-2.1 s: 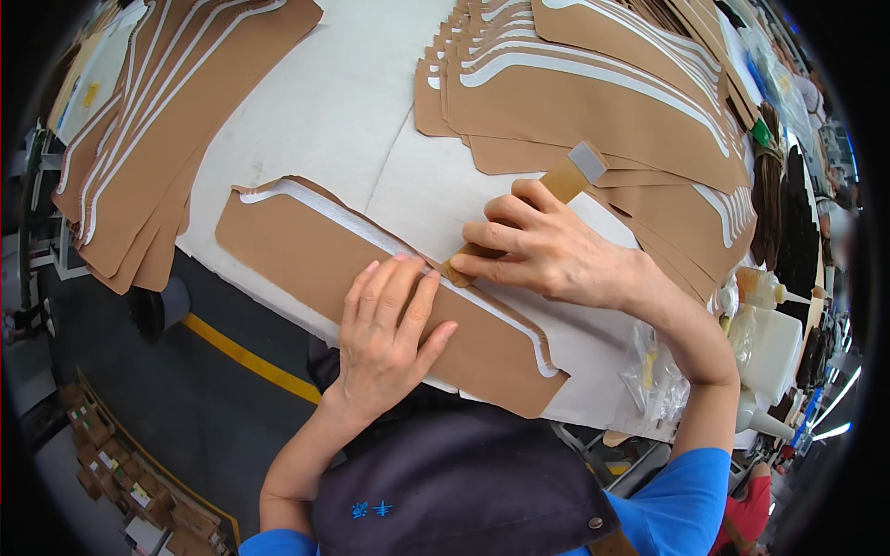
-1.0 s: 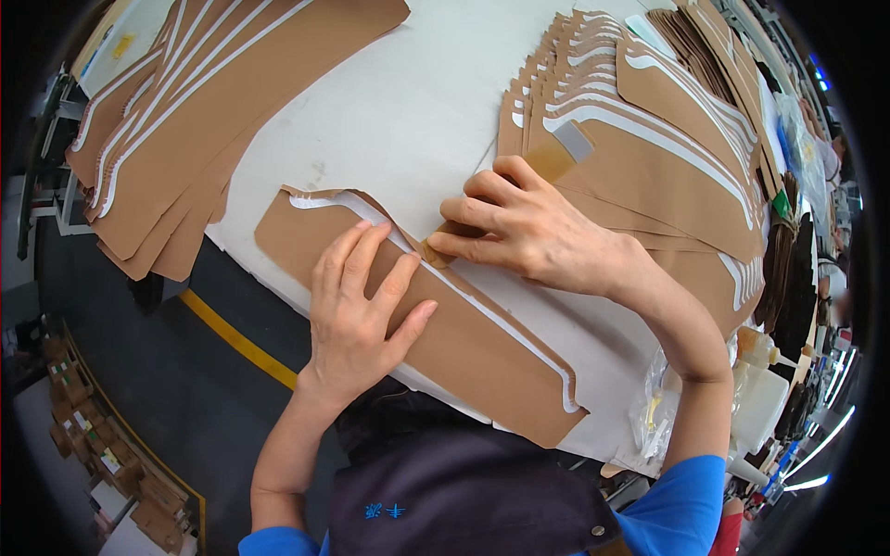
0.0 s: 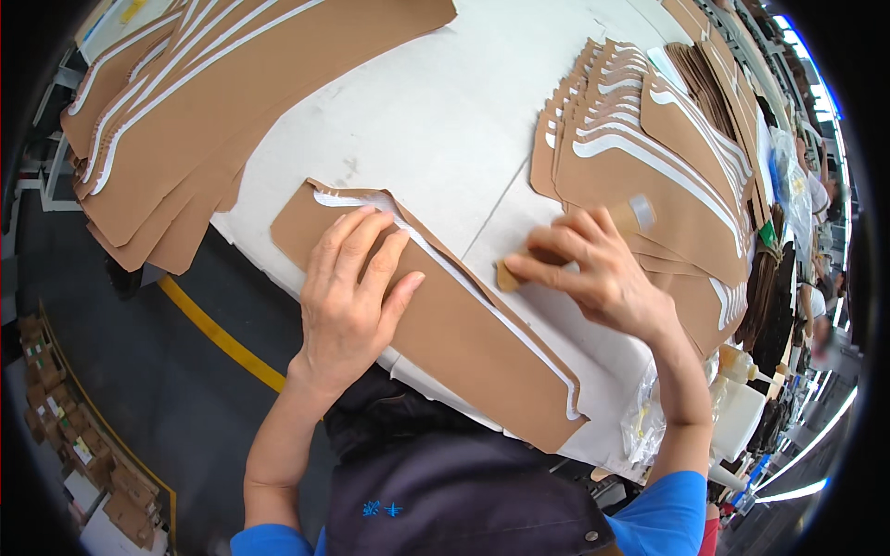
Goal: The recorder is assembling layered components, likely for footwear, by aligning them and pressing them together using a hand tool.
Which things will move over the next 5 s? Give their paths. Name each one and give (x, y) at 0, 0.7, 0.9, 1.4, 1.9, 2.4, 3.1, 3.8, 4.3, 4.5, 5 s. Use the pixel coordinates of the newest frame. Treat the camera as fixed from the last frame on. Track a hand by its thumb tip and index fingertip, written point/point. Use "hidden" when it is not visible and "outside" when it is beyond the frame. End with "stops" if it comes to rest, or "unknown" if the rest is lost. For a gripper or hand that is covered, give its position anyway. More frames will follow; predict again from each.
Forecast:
flat bamboo tool with grey taped end: (574, 243) (540, 221) (519, 197) (524, 199) (493, 168) (474, 145) (431, 117) (544, 174) (588, 241) stops
long brown leather piece with white tape: (428, 313) (439, 321) (433, 318) (426, 314) (420, 310) (416, 305) (410, 298) (422, 312) (442, 324) stops
left hand: (407, 275)/(403, 233) (423, 295)/(429, 266) (424, 295)/(430, 266) (398, 272)/(393, 231) (405, 267)/(394, 212) (402, 271)/(389, 216) (401, 276)/(388, 224) (390, 264)/(381, 221) (441, 309)/(457, 286) (450, 308)/(463, 284) (454, 309)/(473, 285)
right hand: (564, 284)/(513, 262) (507, 273)/(474, 254) (489, 247)/(453, 232) (507, 238)/(454, 228) (475, 215)/(426, 208) (459, 201)/(409, 194) (421, 191)/(393, 186) (510, 201)/(478, 166) (463, 295)/(480, 287) (480, 285)/(493, 284) (488, 284)/(502, 286)

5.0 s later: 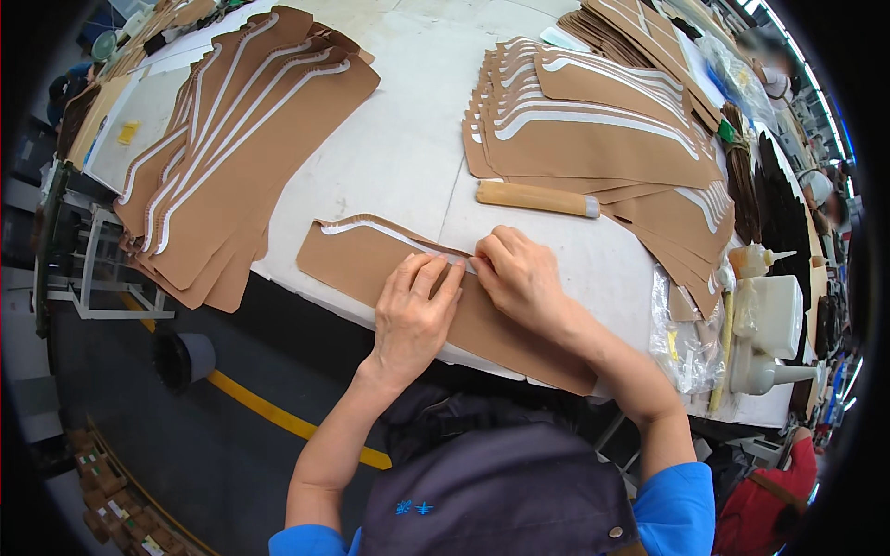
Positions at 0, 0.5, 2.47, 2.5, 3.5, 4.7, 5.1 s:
flat bamboo tool with grey taped end: (538, 199) (538, 199) (538, 199) (538, 199) (538, 199) (579, 248) (573, 244)
left hand: (453, 290)/(460, 263) (466, 298)/(475, 267) (477, 316)/(504, 288) (477, 317)/(505, 289) (445, 289)/(432, 248) (510, 332)/(507, 294) (510, 333)/(506, 296)
right hand: (474, 262)/(485, 259) (504, 271)/(509, 264) (552, 277)/(554, 263) (560, 275)/(561, 260) (516, 261)/(506, 242) (570, 294)/(545, 282) (561, 296)/(538, 280)

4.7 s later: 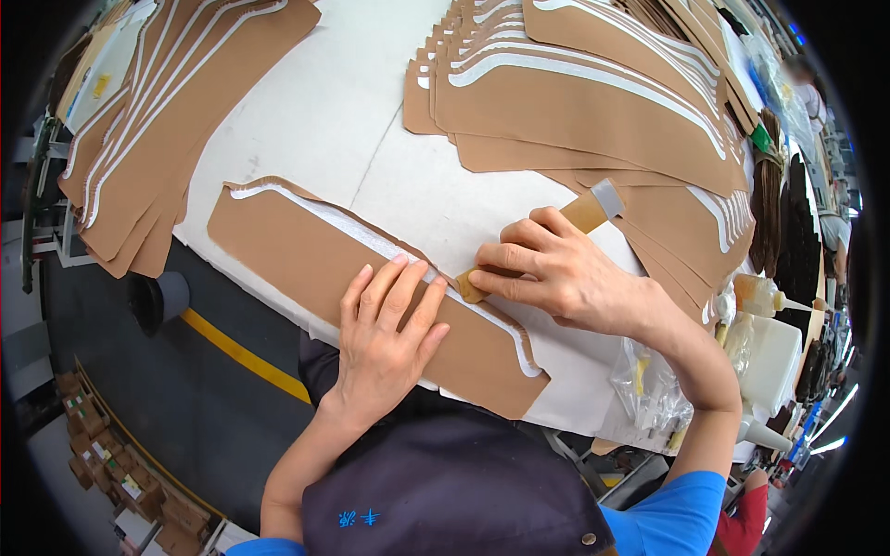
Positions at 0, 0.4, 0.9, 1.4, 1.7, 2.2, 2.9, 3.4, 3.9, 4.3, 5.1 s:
flat bamboo tool with grey taped end: (540, 242) (532, 237) (514, 221) (496, 207) (482, 197) (450, 177) (406, 148) (359, 112) (473, 178) stops
long brown leather piece with white tape: (377, 296) (373, 294) (369, 293) (363, 290) (358, 288) (349, 283) (336, 277) (346, 279) (349, 281) (357, 280) (348, 276)
left hand: (439, 326)/(439, 283) (438, 328)/(437, 286) (422, 314)/(413, 271) (393, 294)/(384, 251) (379, 288)/(373, 245) (365, 277)/(342, 229) (339, 261)/(318, 215) (322, 247)/(308, 214) (310, 225)/(305, 186) (294, 220)/(309, 185) (311, 244)/(326, 201)
right hand: (519, 296)/(487, 278) (505, 297)/(477, 273) (483, 282)/(457, 261) (467, 269)/(439, 248) (453, 258)/(423, 239) (421, 243)/(391, 223) (381, 210)/(351, 194) (336, 140)/(317, 83) (380, 214)/(372, 187) (365, 221)/(347, 203) (364, 253)/(348, 209)

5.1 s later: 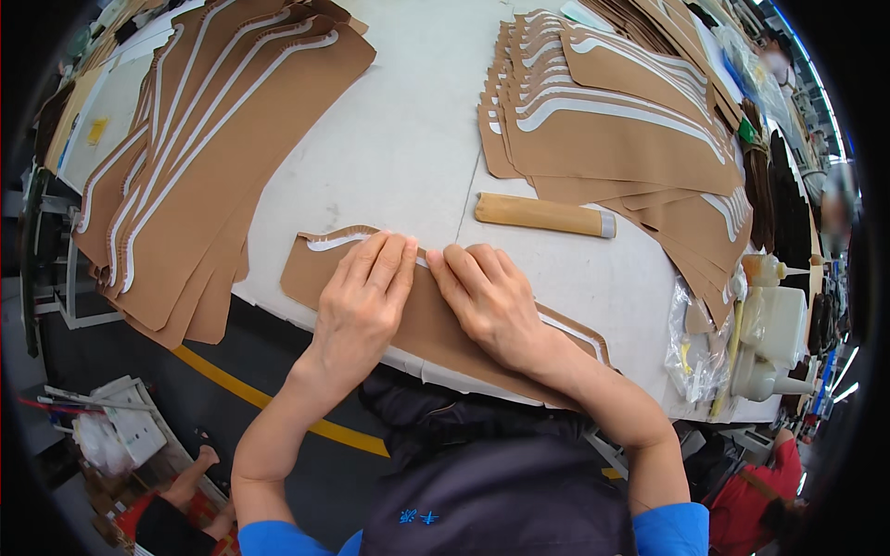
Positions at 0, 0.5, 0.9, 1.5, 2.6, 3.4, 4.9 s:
flat bamboo tool with grey taped end: (545, 214) (545, 214) (545, 214) (545, 214) (545, 214) (545, 214) (650, 306)
long brown leather piece with white tape: (445, 317) (456, 310) (462, 308) (479, 311) (513, 329) (490, 337) (484, 330)
left hand: (397, 290)/(415, 246) (399, 293)/(430, 255) (411, 299)/(445, 262) (436, 312)/(461, 272) (477, 328)/(517, 295) (332, 256)/(354, 215) (354, 235)/(336, 217)
right hand: (454, 292)/(439, 253) (466, 298)/(459, 265) (474, 307)/(470, 267) (497, 317)/(494, 280) (537, 345)/(541, 307) (557, 349)/(559, 311) (624, 338)/(628, 322)

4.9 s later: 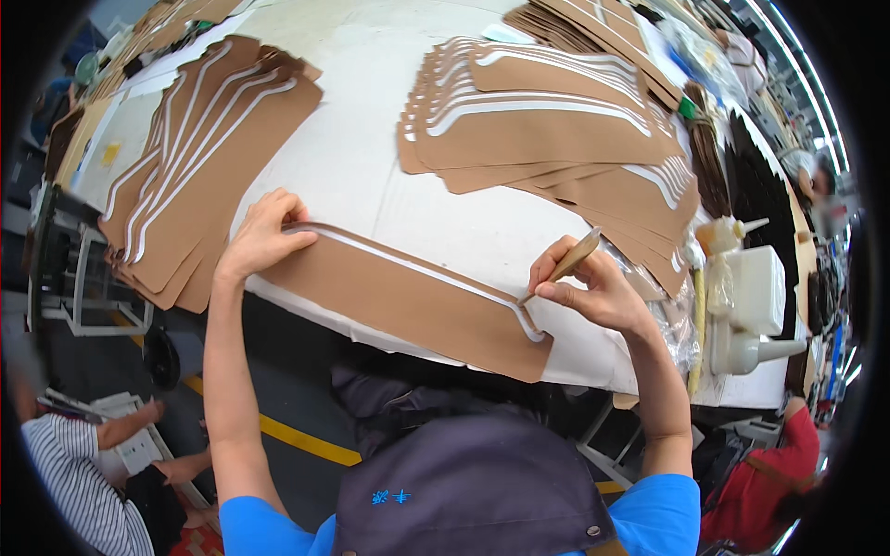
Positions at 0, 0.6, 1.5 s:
flat bamboo tool with grey taped end: (563, 267) (593, 306) (583, 312)
long brown leather piece with white tape: (406, 299) (209, 138) (213, 134)
left hand: (311, 233)/(298, 220) (134, 201)/(136, 200) (487, 102)/(484, 86)
right hand: (536, 297)/(540, 283) (593, 289)/(598, 262) (500, 76)/(501, 73)

